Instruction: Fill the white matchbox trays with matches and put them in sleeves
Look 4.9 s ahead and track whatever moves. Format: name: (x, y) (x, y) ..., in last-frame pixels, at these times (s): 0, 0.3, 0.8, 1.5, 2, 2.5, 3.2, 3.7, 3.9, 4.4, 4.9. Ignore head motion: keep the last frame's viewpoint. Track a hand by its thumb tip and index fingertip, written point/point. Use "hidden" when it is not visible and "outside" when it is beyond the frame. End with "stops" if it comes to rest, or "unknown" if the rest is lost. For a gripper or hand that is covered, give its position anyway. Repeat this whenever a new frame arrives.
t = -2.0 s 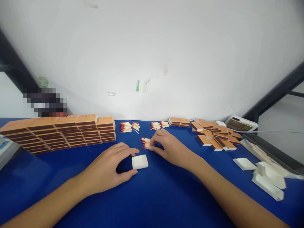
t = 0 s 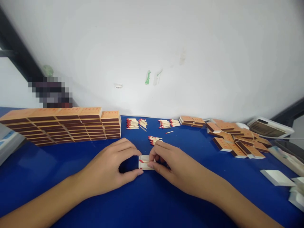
few red-tipped matches: hidden hidden hidden hidden hidden hidden hidden hidden (157, 145) (156, 148) (149, 155)
right hand: (152, 162)/(152, 165) (151, 163)/(151, 166) (152, 164)/(151, 167) (148, 166)/(148, 169) (156, 165)/(154, 167) (154, 162)/(153, 166) (161, 145)/(162, 146) (159, 144)/(164, 146) (161, 145)/(166, 148) (161, 146)/(164, 150) (153, 156)/(156, 159)

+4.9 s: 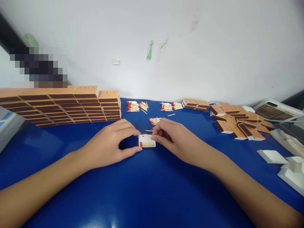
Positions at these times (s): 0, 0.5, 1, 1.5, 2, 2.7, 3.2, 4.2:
right hand: (153, 136)/(155, 139) (153, 140)/(154, 142) (155, 141)/(153, 143) (159, 132)/(158, 133) (157, 132)/(159, 135) (159, 130)/(160, 133) (161, 127)/(163, 132) (161, 130)/(163, 134)

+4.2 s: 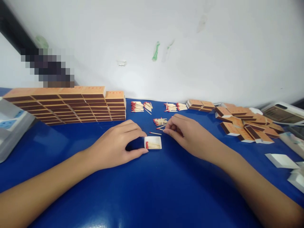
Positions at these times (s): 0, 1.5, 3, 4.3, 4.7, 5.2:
few red-tipped matches: hidden (162, 129) (152, 137) (151, 137) hidden hidden
right hand: (166, 130)/(168, 134) (163, 128)/(166, 131) (158, 136)/(159, 139) (160, 134)/(160, 136) (164, 128)/(168, 132) (164, 125)/(166, 126)

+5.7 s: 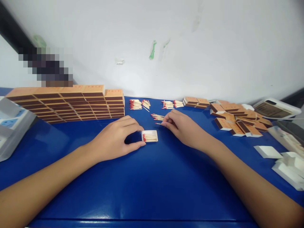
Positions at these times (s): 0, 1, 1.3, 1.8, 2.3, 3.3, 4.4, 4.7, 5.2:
few red-tipped matches: (159, 124) (150, 134) hidden hidden hidden hidden hidden hidden hidden
red-tipped match: hidden hidden (158, 125) (152, 131) hidden hidden hidden hidden hidden
right hand: (164, 122)/(165, 126) (157, 131)/(158, 134) (161, 127)/(161, 128) (158, 129)/(160, 132) (164, 120)/(165, 121) (155, 131)/(156, 133) (165, 122)/(167, 125) (166, 122)/(168, 125) (161, 126)/(161, 129)

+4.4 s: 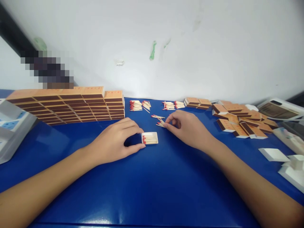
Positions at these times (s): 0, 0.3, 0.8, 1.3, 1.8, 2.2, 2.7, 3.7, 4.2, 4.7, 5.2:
small bunch of red-tipped matches: (162, 125) (162, 125) (161, 123) (162, 125) (162, 125) (163, 126) (148, 136) hidden hidden hidden hidden
few red-tipped matches: hidden hidden hidden hidden hidden hidden hidden (156, 130) (152, 133) (150, 135) hidden
right hand: (165, 123)/(168, 125) (167, 123)/(169, 125) (161, 127)/(161, 130) (167, 124)/(169, 127) (165, 125)/(166, 127) (168, 124)/(171, 129) (158, 137)/(156, 139) (164, 128)/(166, 132) (158, 132)/(161, 134) (156, 132)/(160, 134) (152, 139)/(153, 141)

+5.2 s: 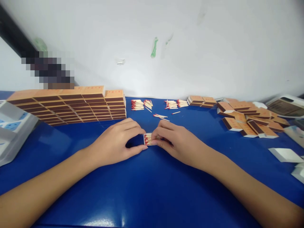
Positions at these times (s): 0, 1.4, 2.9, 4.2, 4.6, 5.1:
right hand: (154, 140)/(154, 142) (168, 123)/(173, 125) (160, 129)/(162, 134) (164, 117)/(164, 118) (165, 120)/(167, 124) (160, 123)/(161, 125)

